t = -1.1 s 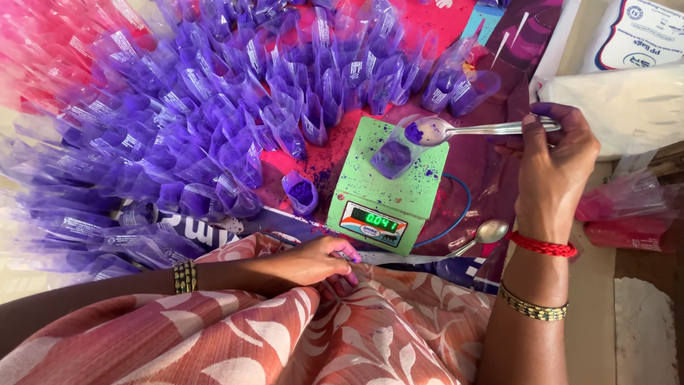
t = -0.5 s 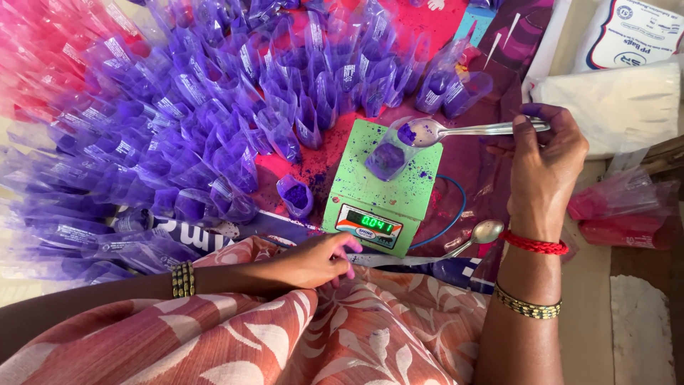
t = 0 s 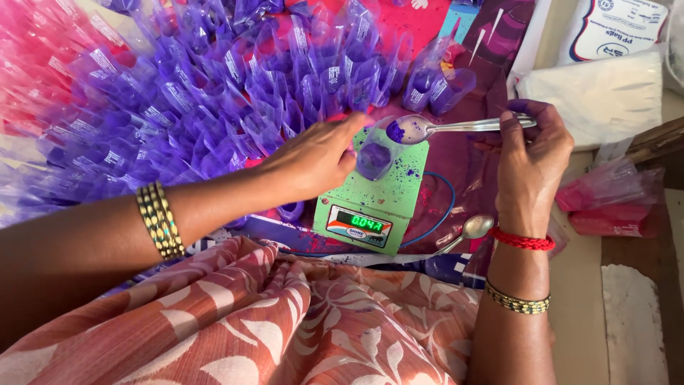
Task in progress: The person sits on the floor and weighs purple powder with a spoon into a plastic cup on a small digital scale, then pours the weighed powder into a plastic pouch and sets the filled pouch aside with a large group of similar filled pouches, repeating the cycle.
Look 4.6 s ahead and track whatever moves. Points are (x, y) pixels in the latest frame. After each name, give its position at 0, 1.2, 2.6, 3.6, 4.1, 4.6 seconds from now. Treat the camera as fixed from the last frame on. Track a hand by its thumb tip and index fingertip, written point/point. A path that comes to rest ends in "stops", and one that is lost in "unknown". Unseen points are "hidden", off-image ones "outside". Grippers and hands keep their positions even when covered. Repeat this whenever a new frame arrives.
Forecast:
long steel spoon: (462, 126) (398, 138) (440, 124) (387, 146) (430, 138) (397, 148)
left hand: (349, 154)/(362, 120) (330, 287)/(354, 251) (323, 313)/(345, 291) (333, 316)/(354, 295) stops
right hand: (507, 110)/(505, 106) (444, 125)/(441, 123) (517, 124)/(537, 112) (423, 135)/(430, 119) (473, 124)/(477, 117) (434, 134)/(442, 121)

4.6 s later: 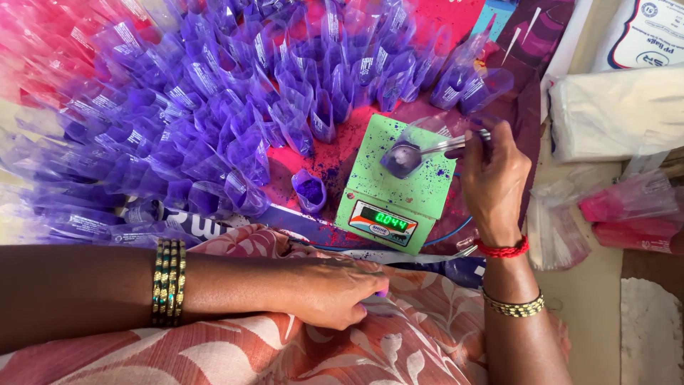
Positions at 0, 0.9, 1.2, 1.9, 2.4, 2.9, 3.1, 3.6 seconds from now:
long steel spoon: (438, 148) (448, 138) (381, 161) (347, 174) (323, 183) stops
clear plastic pouch of purple powder: (407, 155) (407, 155) (407, 155) (407, 155) (408, 152) (517, 120) (511, 110) hidden
left hand: (359, 315)/(379, 295) (357, 318)/(377, 296) (354, 318)/(375, 294) (352, 320)/(370, 297) (355, 315)/(375, 291) (349, 301)/(364, 284) (342, 292)/(357, 276) (331, 288)/(346, 268)
right hand: (471, 134)/(480, 121) (513, 125)/(510, 122) (430, 145)/(427, 145) (336, 216)/(315, 191) (404, 146)/(425, 126) (543, 95)/(547, 87) (526, 94)/(531, 88) (456, 36)/(455, 27)

